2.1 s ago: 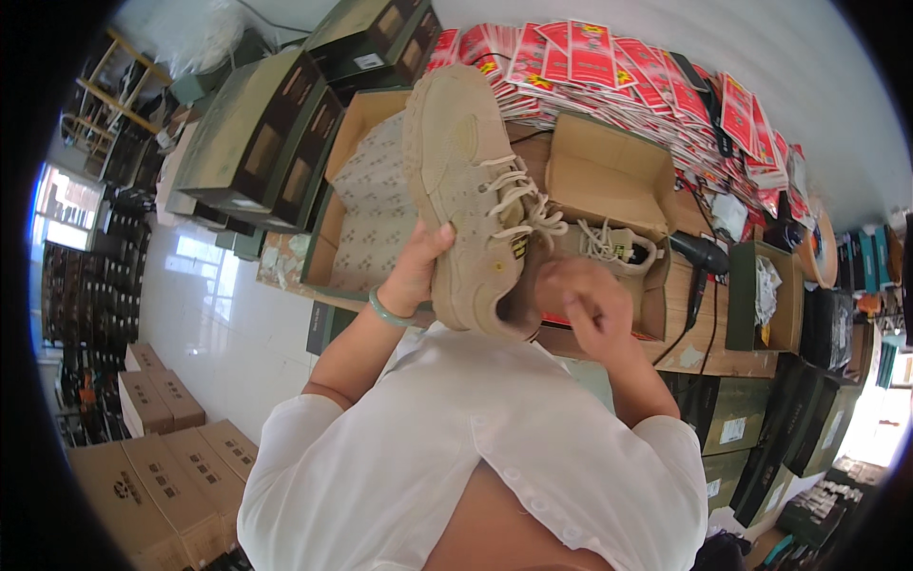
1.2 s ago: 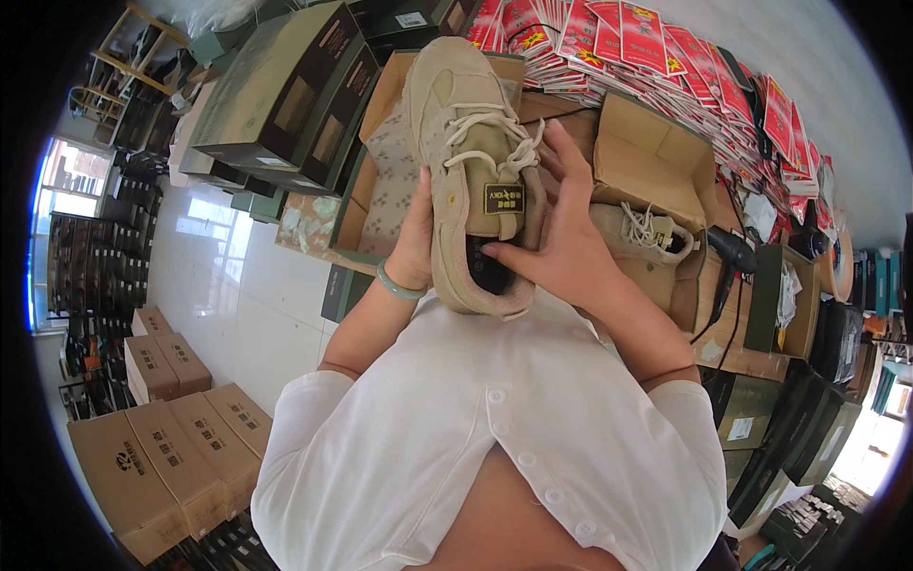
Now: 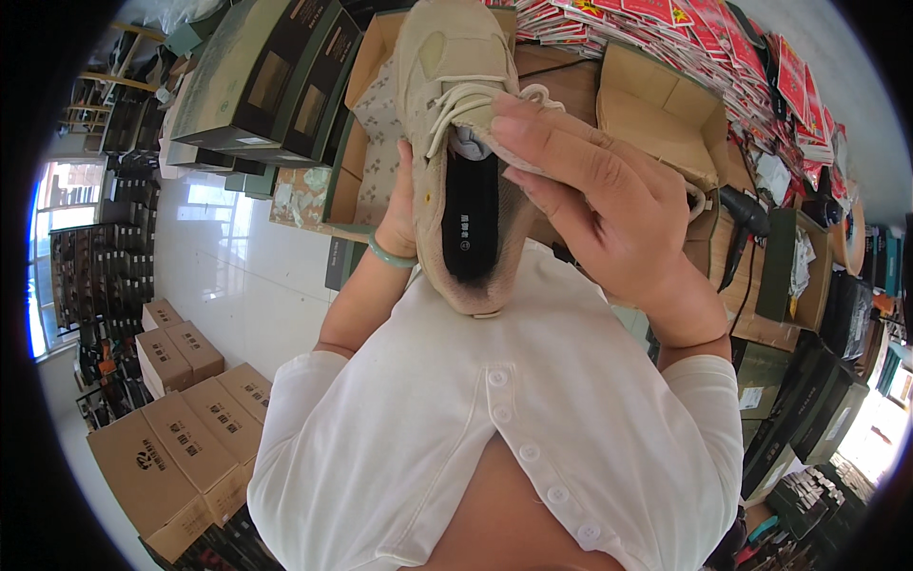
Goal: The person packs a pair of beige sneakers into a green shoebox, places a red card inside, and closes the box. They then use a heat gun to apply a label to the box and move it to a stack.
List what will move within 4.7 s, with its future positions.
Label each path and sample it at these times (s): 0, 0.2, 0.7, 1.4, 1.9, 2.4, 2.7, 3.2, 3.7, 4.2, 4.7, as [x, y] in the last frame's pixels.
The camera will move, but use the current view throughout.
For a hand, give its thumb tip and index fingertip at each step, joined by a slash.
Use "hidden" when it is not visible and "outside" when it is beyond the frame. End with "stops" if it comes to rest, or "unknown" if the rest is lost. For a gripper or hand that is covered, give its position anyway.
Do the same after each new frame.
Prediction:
beige sneaker: [465, 150] [448, 147] [417, 152] [367, 199] [344, 207] [428, 198] [439, 226] [434, 220] [437, 222] [419, 217] [410, 215]
beige sneaker: [693, 200] [693, 200] [693, 200] [693, 200] [693, 200] [693, 200] [693, 200] [693, 200] [654, 185] [663, 185] [653, 185]
left hand: [391, 128]/[478, 105] [378, 124]/[472, 97] [362, 139]/[437, 114] [391, 203]/[382, 138] [364, 216]/[391, 187] [337, 206]/[331, 190] [362, 203]/[358, 189] [384, 217]/[379, 205] [403, 208]/[406, 196] [448, 217]/[449, 201] [460, 227]/[459, 214]
right hand: [533, 165]/[516, 125] [507, 174]/[502, 104] [465, 200]/[418, 158] [402, 245]/[392, 210] [362, 224]/[370, 186] [398, 194]/[415, 171] [398, 221]/[414, 204] [452, 173]/[470, 144] [655, 176]/[641, 188] [651, 180]/[644, 184] [687, 191]/[681, 185]

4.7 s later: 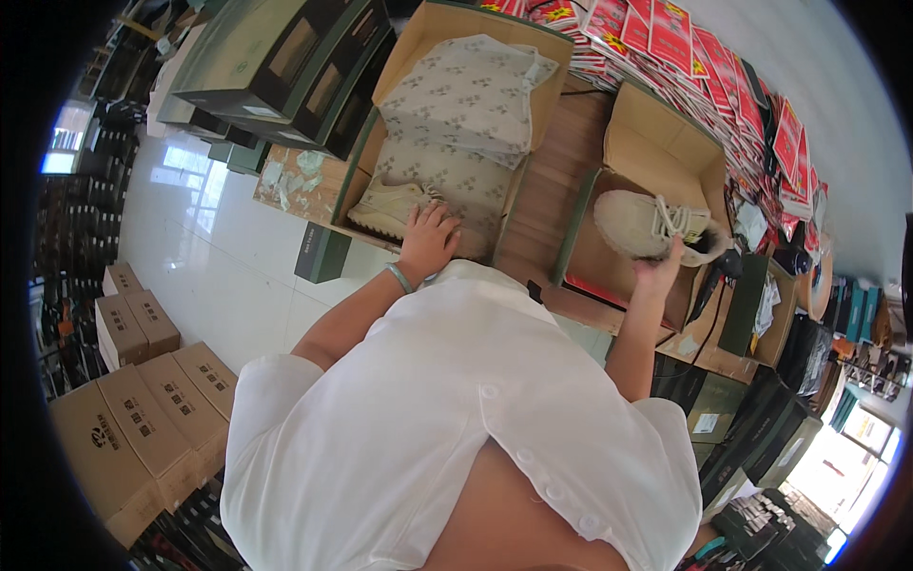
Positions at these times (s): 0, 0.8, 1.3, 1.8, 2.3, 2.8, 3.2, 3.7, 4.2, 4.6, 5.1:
beige sneaker: [407, 214] [395, 217] [374, 207] [374, 207] [374, 207] [374, 207] [380, 208] [402, 211] [401, 212] [415, 219] [403, 213]
beige sneaker: [658, 228] [421, 156] [421, 150] [440, 173] [475, 117] [454, 109] [457, 82] [430, 152] [432, 166] stops
left hand: [455, 234]/[455, 221] [438, 220]/[438, 217] [388, 182]/[377, 154] [367, 146]/[395, 130] [412, 150]/[444, 130] [415, 160]/[437, 142] [431, 213]/[427, 202] [417, 216]/[420, 206] [411, 217]/[412, 206] [392, 216]/[404, 202] [384, 211]/[394, 198]
right hand: [676, 233]/[669, 225] [432, 171]/[434, 120] [426, 164]/[458, 110] [547, 104]/[539, 90] [460, 149]/[501, 116] [447, 124]/[468, 100] [444, 125]/[483, 63] [428, 167]/[425, 114] [417, 187]/[421, 130] [613, 233]/[616, 226] [643, 242]/[646, 241]

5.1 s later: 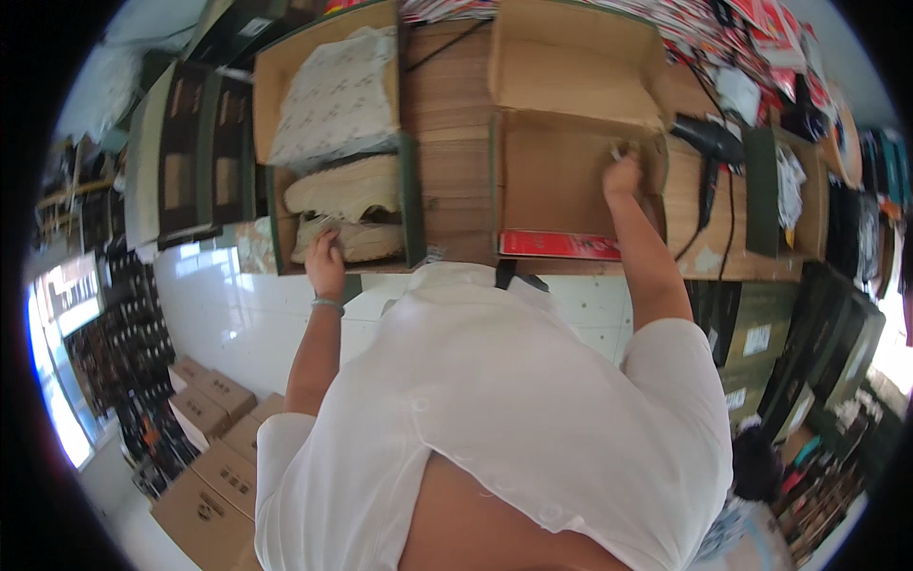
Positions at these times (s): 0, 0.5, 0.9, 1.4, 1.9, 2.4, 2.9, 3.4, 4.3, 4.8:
patterned tissue paper: [338, 100] [338, 100] [338, 100] [338, 100] [338, 100] [338, 100] [338, 100] [338, 100] [357, 98] [321, 172]
red printed card: [561, 246] [561, 246] [561, 246] [557, 247] [549, 262] [568, 229] [292, 163] [327, 156] [366, 158] hidden
small white sachet: [619, 151] [395, 217] hidden hidden hidden hidden hidden hidden hidden hidden
left hand: [331, 248]/[335, 233] [339, 245]/[343, 233] [341, 247]/[344, 235] [334, 244]/[338, 233] [335, 246]/[339, 234] [337, 247]/[340, 234] [351, 248]/[349, 235] [354, 249]/[358, 233] [324, 114]/[312, 108] [279, 209]/[284, 174]
right hand: [614, 156]/[618, 154] [421, 206]/[389, 200] [550, 193]/[549, 164] [568, 270]/[574, 239] [566, 283]/[560, 249] [586, 221]/[589, 213] [322, 145]/[326, 137] [337, 150]/[335, 149] [406, 93]/[423, 76] [373, 185]/[385, 179]

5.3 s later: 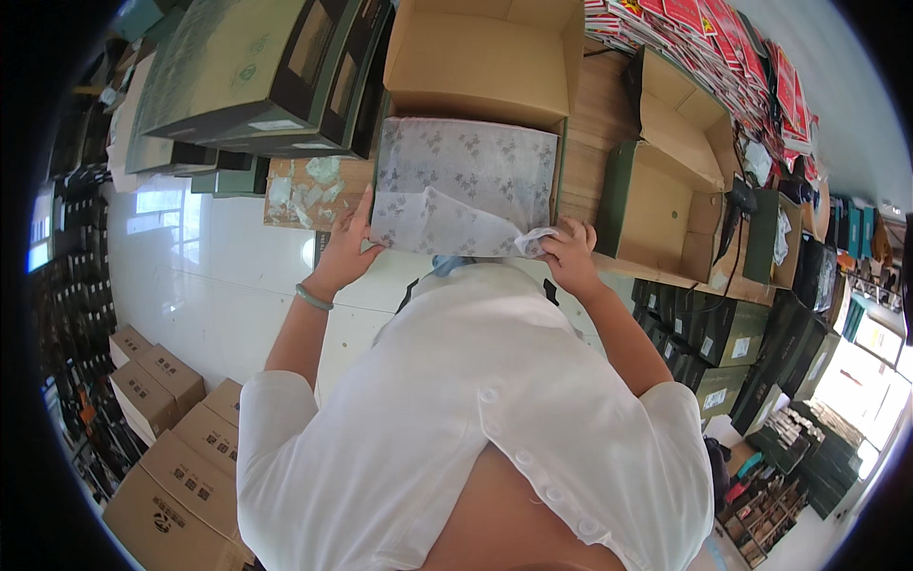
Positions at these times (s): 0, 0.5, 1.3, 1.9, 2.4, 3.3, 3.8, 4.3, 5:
green shoebox with tan sticker: [475, 136] [475, 136] [475, 136] [475, 136] [475, 136] [475, 136] [477, 123] [482, 155] [488, 138]
left hand: [378, 246]/[368, 188] [367, 246]/[380, 214] [440, 224]/[414, 233] [424, 222]/[401, 234] [433, 216]/[406, 228] [424, 235]/[403, 240] [380, 205]/[377, 206] [338, 181]/[362, 179] [390, 163]/[395, 163]
right hand: [545, 256]/[540, 250] [537, 246]/[523, 240] [480, 238]/[503, 249] [488, 226]/[511, 240] [486, 230]/[512, 246] [486, 231]/[513, 244] [567, 92]/[564, 96] [611, 150]/[604, 146] [571, 190]/[567, 184]

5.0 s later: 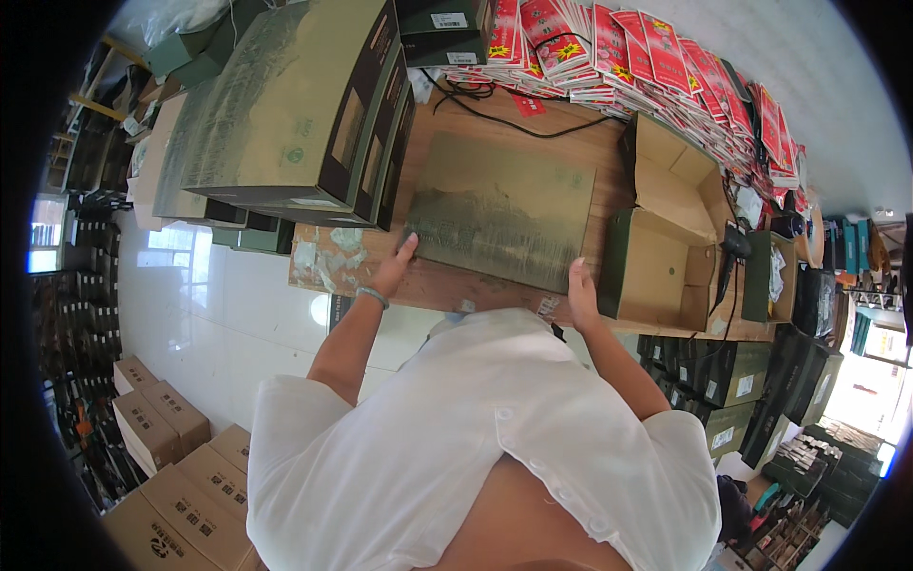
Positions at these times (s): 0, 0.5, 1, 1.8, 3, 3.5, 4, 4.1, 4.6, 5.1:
green shoebox with tan sticker: [499, 211] [466, 149] [408, 147] stops
green shoebox with white label: [668, 228] [668, 228] [668, 228] [646, 211] [598, 205] [593, 171] [666, 237] [669, 242] [670, 228] [655, 210]
black hair-dryer-style heat gun: [735, 244] [735, 244] [735, 244] [735, 244] [735, 244] [735, 244] [722, 240] [719, 239] [729, 239] [759, 256]
left hand: [411, 235]/[414, 234] [429, 261]/[445, 256] [473, 263]/[467, 247] [545, 258]/[523, 244] [512, 210]/[496, 204] [597, 195]/[558, 140] [621, 293]/[651, 222] [621, 298]/[653, 227] [630, 280]/[657, 221] [622, 257]/[647, 198]
right hand: [576, 260]/[572, 253] [440, 268]/[453, 198] [591, 199]/[587, 182] [692, 217]/[688, 212] [715, 273]/[691, 255] [656, 260]/[656, 237] [712, 264]/[729, 266] [709, 260]/[723, 255] [722, 247]/[715, 250] [740, 296]/[735, 279]

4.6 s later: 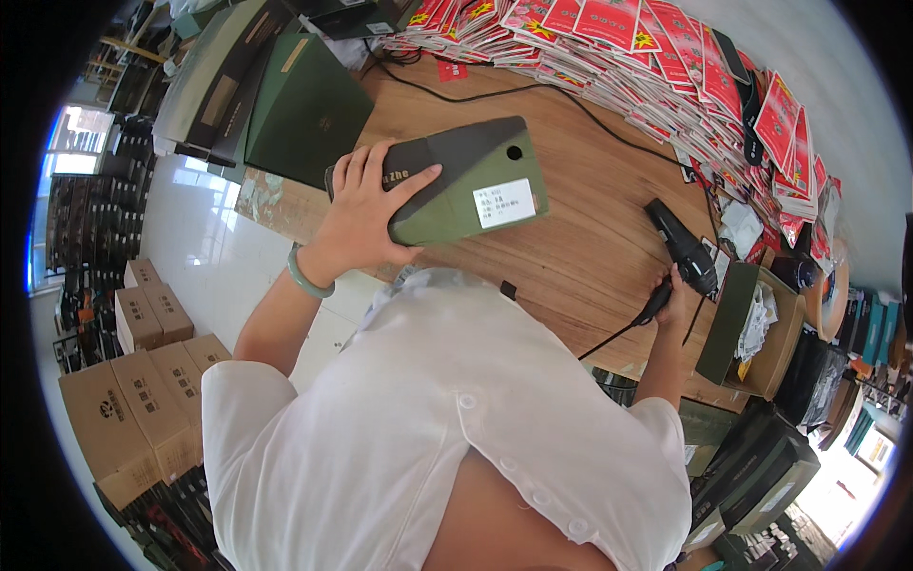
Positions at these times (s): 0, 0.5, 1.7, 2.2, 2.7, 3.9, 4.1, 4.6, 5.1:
green shoebox with white label: [445, 183] [386, 172] [338, 218] [326, 210] [320, 203] [317, 198] hidden hidden hidden
black hair-dryer-style heat gun: [686, 256] [634, 257] [559, 258] [573, 267] [561, 298] [593, 250] [594, 250] [537, 257] [514, 267]
left hand: [412, 245]/[440, 175] [418, 219]/[429, 146] [415, 202]/[392, 134] [414, 198]/[392, 129] [411, 191]/[389, 125] [411, 191]/[389, 126] unknown
right hand: [677, 264]/[670, 267] [598, 316]/[615, 293] [515, 321]/[567, 286] [536, 322]/[570, 299] [525, 342]/[559, 319] [557, 305]/[589, 284] [558, 304]/[589, 282] [510, 318]/[541, 296] [496, 320]/[522, 297]

